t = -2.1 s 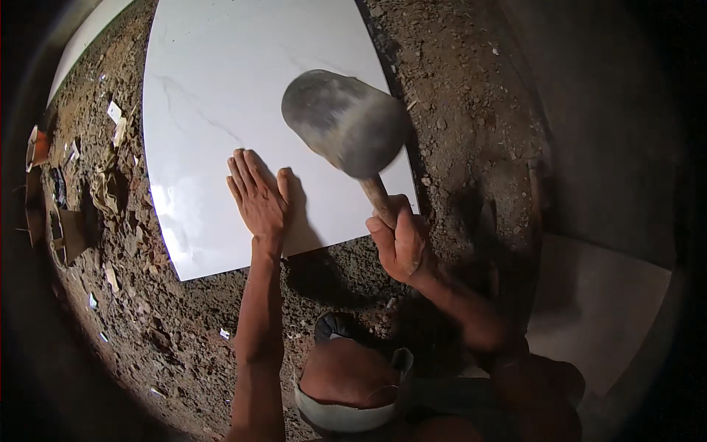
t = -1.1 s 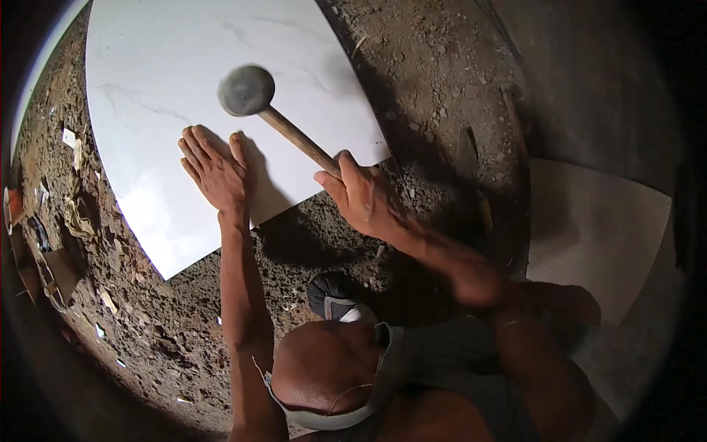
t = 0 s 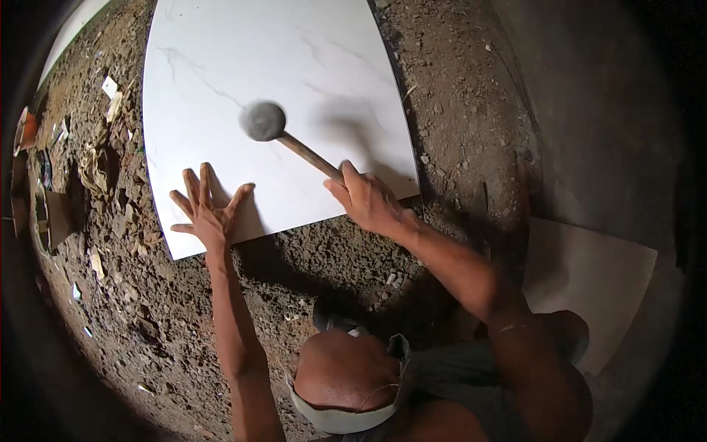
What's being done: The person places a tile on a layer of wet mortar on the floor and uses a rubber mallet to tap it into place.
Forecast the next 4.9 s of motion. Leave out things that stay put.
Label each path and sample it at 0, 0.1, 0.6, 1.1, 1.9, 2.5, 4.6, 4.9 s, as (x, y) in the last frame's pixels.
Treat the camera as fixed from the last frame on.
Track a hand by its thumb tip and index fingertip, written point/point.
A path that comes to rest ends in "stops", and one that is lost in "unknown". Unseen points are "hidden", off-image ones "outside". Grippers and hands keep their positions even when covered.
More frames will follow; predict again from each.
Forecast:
rubber mallet with wooden handle: (288, 140) (291, 139) (292, 153) (267, 147) (271, 134) (246, 120) (240, 127) (251, 98)
right hand: (330, 184)/(346, 177) (329, 183)/(348, 181) (325, 185)/(341, 180) (315, 186)/(333, 183) (304, 169)/(326, 165) (286, 155)/(308, 152) (283, 181)/(304, 176) (286, 153)/(306, 153)

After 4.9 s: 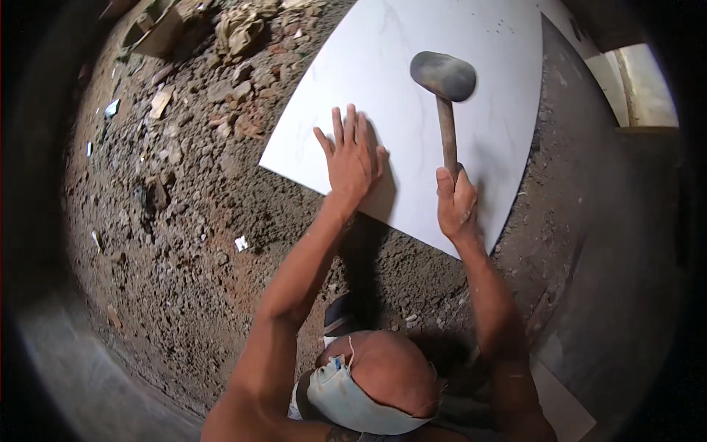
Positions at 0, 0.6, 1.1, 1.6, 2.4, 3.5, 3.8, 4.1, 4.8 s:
rubber mallet with wooden handle: (445, 107) (476, 114) (460, 156) (470, 141) (455, 151) (434, 113) (452, 126) (473, 124) (488, 139)
left hand: (382, 146)/(361, 113) (380, 113)/(365, 84) (393, 54)/(373, 30) (392, 62)/(372, 39) unknown
right hand: (439, 168)/(444, 179) (464, 172)/(464, 186) (461, 194)/(464, 208) (473, 175)/(480, 191) (459, 152)/(460, 165) (449, 141)/(453, 155) (454, 155)/(462, 175) (471, 144)/(473, 144) (474, 161)/(476, 160)

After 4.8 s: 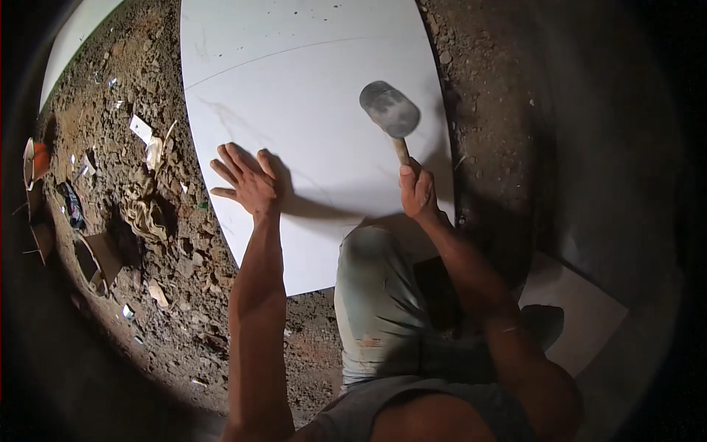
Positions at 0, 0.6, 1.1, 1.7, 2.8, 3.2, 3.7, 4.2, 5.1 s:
rubber mallet with wooden handle: (398, 135) (360, 126) (395, 126) (379, 138) (404, 144) (399, 163) (482, 164) (386, 199) (482, 140)
left hand: (262, 148)/(227, 143) (304, 114)/(279, 93) unknown
right hand: (396, 170)/(398, 166) (386, 173)/(384, 162) (398, 163)/(407, 158) (405, 172)/(406, 172) (414, 182)/(417, 185) (427, 192)/(427, 197) (470, 198)/(454, 215) (405, 225)/(409, 226) (470, 176)/(452, 194)

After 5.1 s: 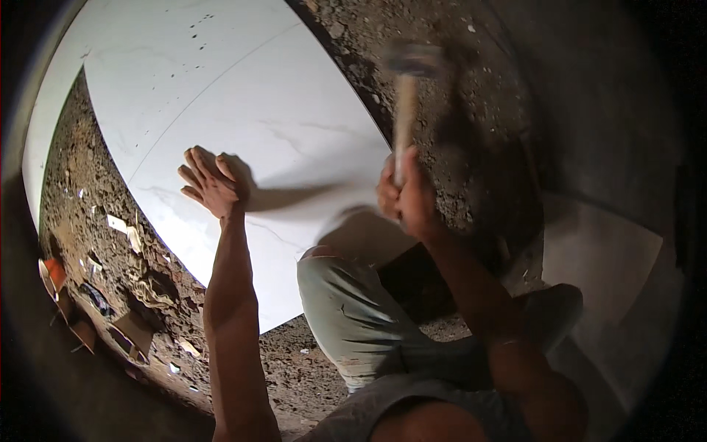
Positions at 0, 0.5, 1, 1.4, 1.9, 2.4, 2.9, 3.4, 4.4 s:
rubber mallet with wooden handle: (407, 97) (413, 104) (234, 147) (278, 126) (237, 132) (214, 143) (183, 142) (198, 155) (445, 165)
left hand: (222, 153)/(193, 146) (223, 153)/(194, 146) (211, 161)/(184, 160) (207, 146)/(174, 151) (175, 142)/(151, 143) (171, 148)/(152, 140) (163, 159)/(142, 157) (164, 162)/(145, 152) (273, 62)/(260, 39)
right hand: (407, 147)/(393, 177) (415, 137)/(406, 169) (282, 175)/(297, 170) (326, 152)/(345, 148) (273, 175)/(291, 169) (246, 173)/(266, 165) (229, 165)/(246, 159) (233, 167)/(250, 156) (449, 215)/(447, 213)

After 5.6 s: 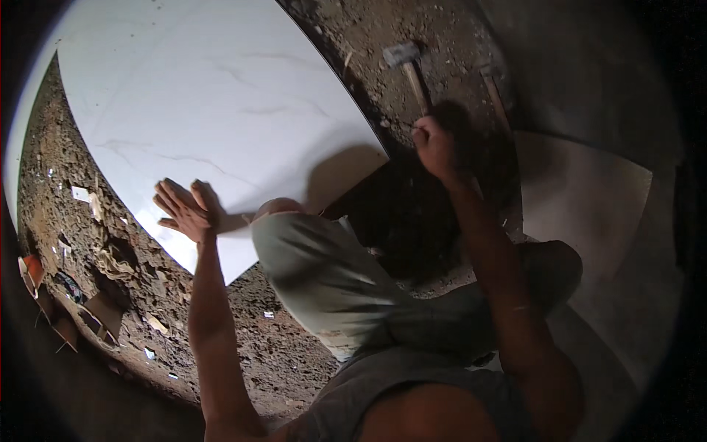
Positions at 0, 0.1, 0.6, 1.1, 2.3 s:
left hand: (196, 179)/(163, 178) (193, 181)/(160, 179) (189, 244)/(163, 244) (230, 280)/(223, 282) (198, 262)/(192, 263)
right hand: (415, 129)/(425, 116) (402, 160)/(405, 145) (401, 167)/(404, 149) (404, 176)/(406, 157) (359, 92)/(359, 79)

